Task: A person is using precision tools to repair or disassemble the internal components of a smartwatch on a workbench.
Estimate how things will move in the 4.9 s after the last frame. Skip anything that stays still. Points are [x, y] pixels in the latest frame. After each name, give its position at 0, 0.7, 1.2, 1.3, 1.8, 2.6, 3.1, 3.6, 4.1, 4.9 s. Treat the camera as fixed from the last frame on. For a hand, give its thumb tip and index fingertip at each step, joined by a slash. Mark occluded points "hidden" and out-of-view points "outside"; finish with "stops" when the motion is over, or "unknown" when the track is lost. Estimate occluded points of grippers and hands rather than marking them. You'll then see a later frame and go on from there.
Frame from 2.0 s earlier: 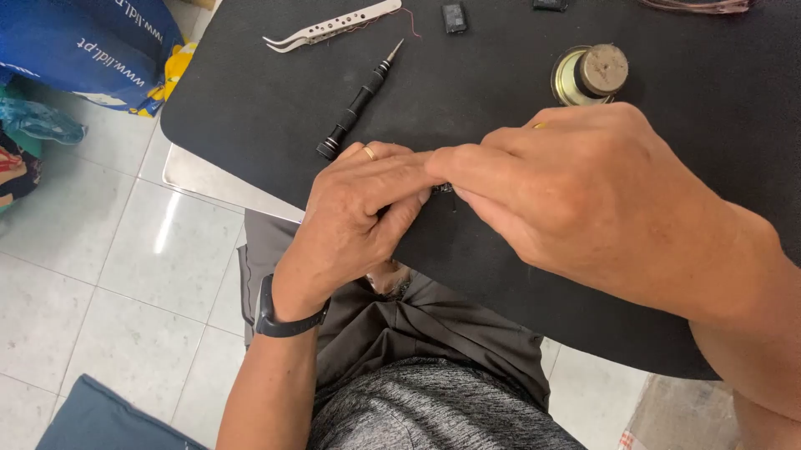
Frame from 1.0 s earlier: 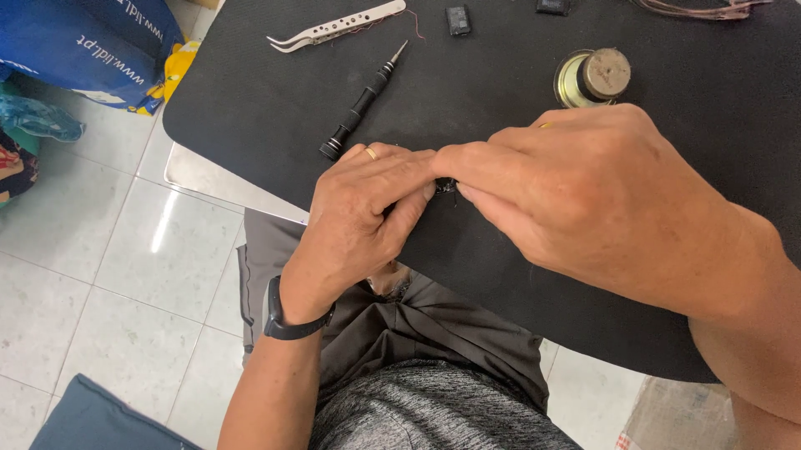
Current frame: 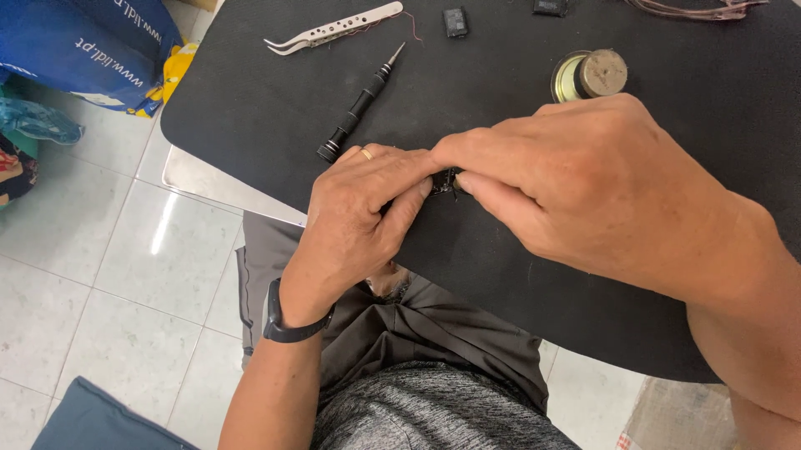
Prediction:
left hand: [424, 175]/[452, 157] [424, 177]/[450, 156] [426, 177]/[455, 167] [431, 179]/[453, 164] [425, 177]/[435, 191] [428, 181]/[449, 162] [423, 177]/[443, 181] [429, 182]/[448, 162] stops
right hand: [471, 156]/[447, 164] [471, 155]/[450, 162] [446, 153]/[453, 167] [468, 152]/[453, 172] [460, 178]/[413, 160] [458, 155]/[456, 159] [449, 162]/[445, 179] [472, 169]/[452, 149] [453, 165]/[433, 154] [467, 161]/[455, 164]

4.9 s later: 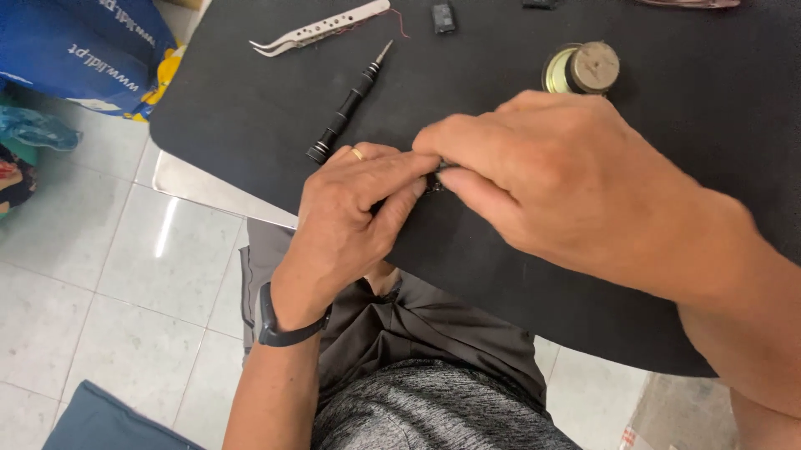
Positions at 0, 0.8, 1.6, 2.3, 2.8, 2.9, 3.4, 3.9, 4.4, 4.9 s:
left hand: [420, 178]/[438, 160] [419, 175]/[441, 159] [420, 175]/[438, 157] [415, 175]/[439, 160] [418, 176]/[436, 159] [421, 175]/[439, 161] [414, 170]/[418, 195] [413, 173]/[436, 161] stops
right hand: [454, 161]/[442, 164] [436, 145]/[446, 153] [450, 152]/[441, 153] [446, 157]/[432, 158] [436, 148]/[444, 162] [446, 155]/[432, 148] [428, 148]/[425, 159] [435, 154]/[424, 155] [436, 153]/[420, 148] [451, 158]/[423, 138]

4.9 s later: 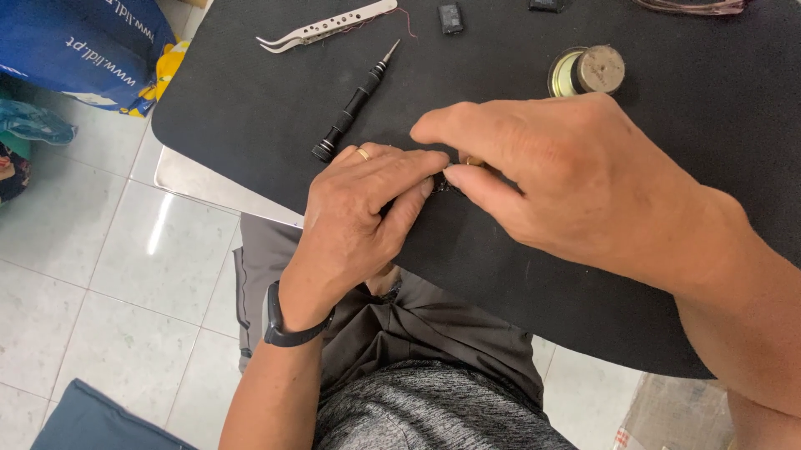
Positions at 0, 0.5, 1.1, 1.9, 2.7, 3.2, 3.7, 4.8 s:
opened black smartwatch body: [442, 184] [440, 183] [437, 181] [431, 178] stops
gold and purple precision screwdriver: [473, 160] hidden hidden [436, 167] [433, 167] [435, 167] [434, 163] [445, 168]
left hand: [428, 175]/[446, 161] [423, 175]/[448, 160] [423, 176]/[445, 158] [417, 165]/[430, 162] [415, 162]/[425, 149] [420, 167]/[420, 158] [434, 190]/[433, 144] [435, 185]/[435, 148]
right hand: [459, 159]/[432, 138] [458, 165]/[429, 155] [455, 160]/[428, 148] [453, 151]/[424, 146] [455, 146]/[424, 146] [451, 148]/[427, 149] [465, 137]/[430, 153] [465, 159]/[433, 160]

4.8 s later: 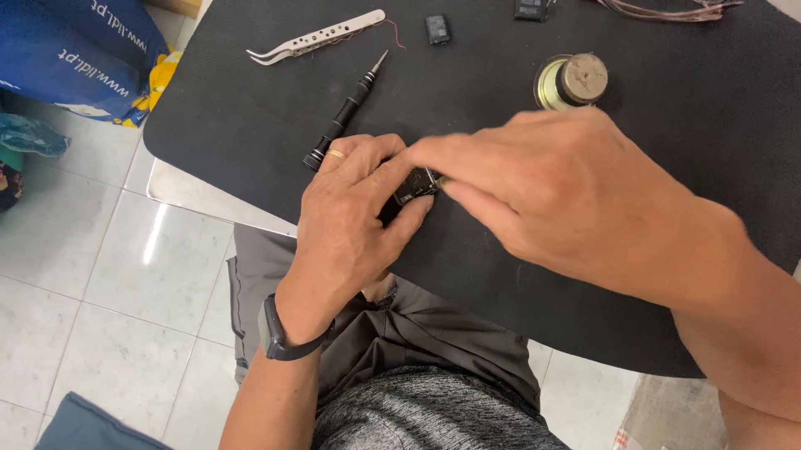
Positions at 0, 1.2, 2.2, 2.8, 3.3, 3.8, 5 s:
opened black smartwatch body: [417, 185] [415, 192] [414, 188] [410, 189] [414, 184] [404, 197] [406, 196]
left hand: [424, 191]/[422, 155] [426, 187]/[420, 162] [427, 190]/[422, 160] [426, 191]/[419, 156] [428, 189]/[420, 155] [428, 184]/[420, 164] [429, 187]/[410, 177]
right hand: [450, 166]/[418, 168] [456, 178]/[393, 175] [437, 163]/[417, 171] [432, 154]/[425, 164] [443, 150]/[402, 135] [460, 171]/[390, 184] [444, 173]/[393, 178]

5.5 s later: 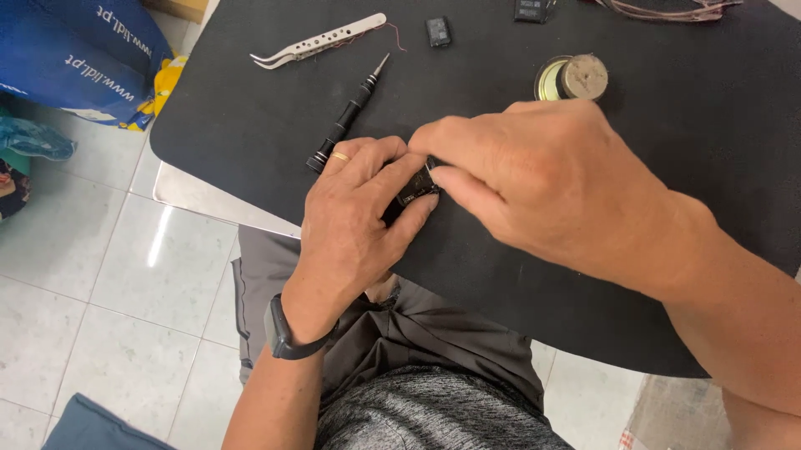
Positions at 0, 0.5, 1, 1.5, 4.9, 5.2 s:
gold and purple precision screwdriver: [429, 170] [429, 170] [428, 170] [430, 170] [691, 175] [449, 164]
left hand: [432, 190]/[422, 157] [432, 188]/[414, 171] [430, 190]/[423, 150] [432, 189]/[423, 152] [429, 200]/[424, 145] [430, 195]/[416, 132]
right hand: [454, 148]/[441, 161] [446, 176]/[395, 178] [443, 156]/[425, 159] [447, 154]/[425, 156] [649, 194]/[624, 110] [463, 138]/[456, 135]

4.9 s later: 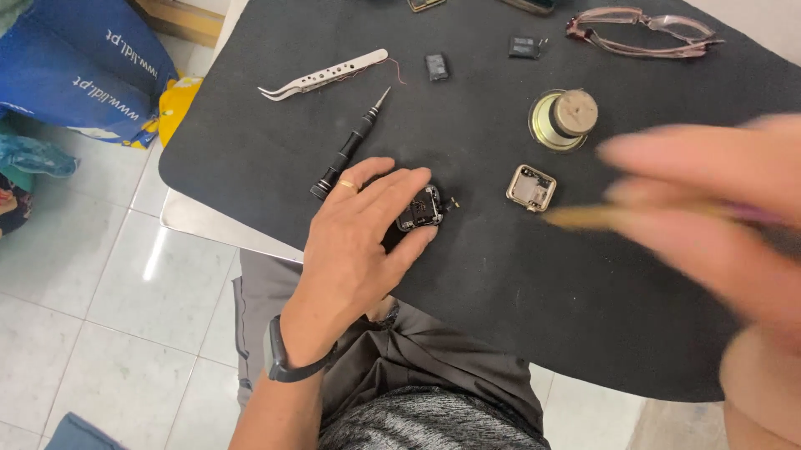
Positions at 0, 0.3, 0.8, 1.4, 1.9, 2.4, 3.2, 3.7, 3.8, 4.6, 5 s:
gold and purple precision screwdriver: [676, 215] [447, 199] [441, 182] [441, 181] [457, 168] [454, 169] [452, 169] [457, 158] [463, 154] hidden hidden
left hand: [428, 227]/[424, 175] [429, 222]/[416, 163] [430, 227]/[416, 160] [429, 227]/[417, 163] [431, 226]/[414, 159] [430, 227]/[415, 162] [428, 228]/[415, 165] [429, 227]/[414, 164] [429, 227]/[419, 164] [430, 226]/[417, 170] [422, 221]/[394, 175]
right hand: [638, 231]/[611, 153] [461, 175]/[454, 172] [455, 158]/[444, 159] [454, 161]/[438, 148] [462, 139]/[420, 123] [453, 139]/[420, 118] [460, 138]/[419, 118] [456, 145]/[421, 118] [457, 139]/[425, 115] [436, 164]/[396, 153] [445, 145]/[414, 126]

